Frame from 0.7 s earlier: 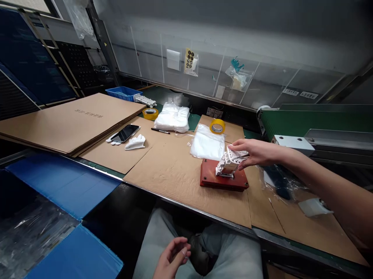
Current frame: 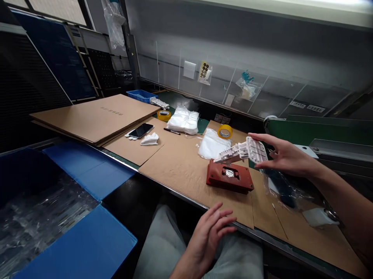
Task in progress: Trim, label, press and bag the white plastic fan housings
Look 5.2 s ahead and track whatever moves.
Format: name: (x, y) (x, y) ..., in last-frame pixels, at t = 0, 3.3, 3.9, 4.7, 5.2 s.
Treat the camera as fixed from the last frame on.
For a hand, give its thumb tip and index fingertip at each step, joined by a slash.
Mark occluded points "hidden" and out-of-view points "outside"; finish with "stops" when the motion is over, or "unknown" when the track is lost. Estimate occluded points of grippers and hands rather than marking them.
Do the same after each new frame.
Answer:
white plastic fan housing: (242, 152) (170, 253) outside outside outside
beige utility knife: hidden (226, 152) (224, 257) outside outside
clear plastic bag: hidden (216, 141) (241, 247) (224, 272) (231, 253)
left hand: (217, 211)/(223, 205) (160, 254)/(169, 235) outside/(203, 272) (180, 272)/(191, 264) outside/(197, 236)
right hand: (254, 170)/(246, 139) (210, 153)/(216, 152) (210, 262)/(216, 267) (245, 263)/(244, 265) outside/(219, 260)

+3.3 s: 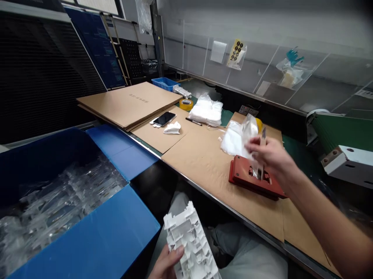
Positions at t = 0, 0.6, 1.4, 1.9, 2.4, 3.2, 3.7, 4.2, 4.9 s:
white plastic fan housing: (191, 244) outside outside outside outside (211, 277) (222, 269) (232, 273) (228, 262)
beige utility knife: (262, 147) (247, 261) outside outside outside outside outside outside outside
clear plastic bag: (249, 133) (269, 257) (247, 276) (258, 261) (257, 265) (213, 254) (220, 251) (231, 260) (239, 266)
left hand: (182, 244)/(189, 224) outside/(224, 271) (200, 263)/(210, 256) outside/(218, 232) outside/(217, 265) (202, 253)/(199, 259) (209, 251)/(206, 262) (220, 256)/(219, 262) (220, 254)/(220, 249)
right hand: (242, 147)/(247, 146) (230, 262)/(237, 268) (274, 277)/(271, 276) outside/(243, 265) outside outside (237, 276)/(238, 268) (248, 272)/(245, 263) (261, 262)/(262, 256)

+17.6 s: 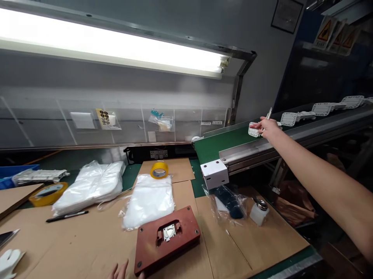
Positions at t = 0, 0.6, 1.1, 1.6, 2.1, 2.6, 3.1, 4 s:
white plastic fan housing: (258, 129) (223, 113) outside hidden hidden hidden hidden hidden
beige utility knife: (268, 117) (242, 132) outside outside outside outside outside outside
right hand: (256, 119)/(254, 121) (233, 140)/(231, 130) unknown

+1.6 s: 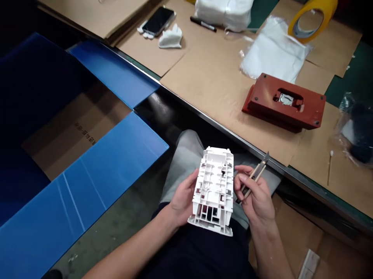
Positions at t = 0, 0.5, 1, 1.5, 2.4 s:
left hand: (202, 169)/(224, 174) (203, 174)/(221, 176) (206, 179)/(218, 179) (226, 216)/(220, 172) (227, 220)/(223, 175)
right hand: (241, 175)/(236, 170) (237, 178)/(234, 173) (235, 179)/(232, 172) (239, 177)/(230, 173) (240, 179)/(231, 176)

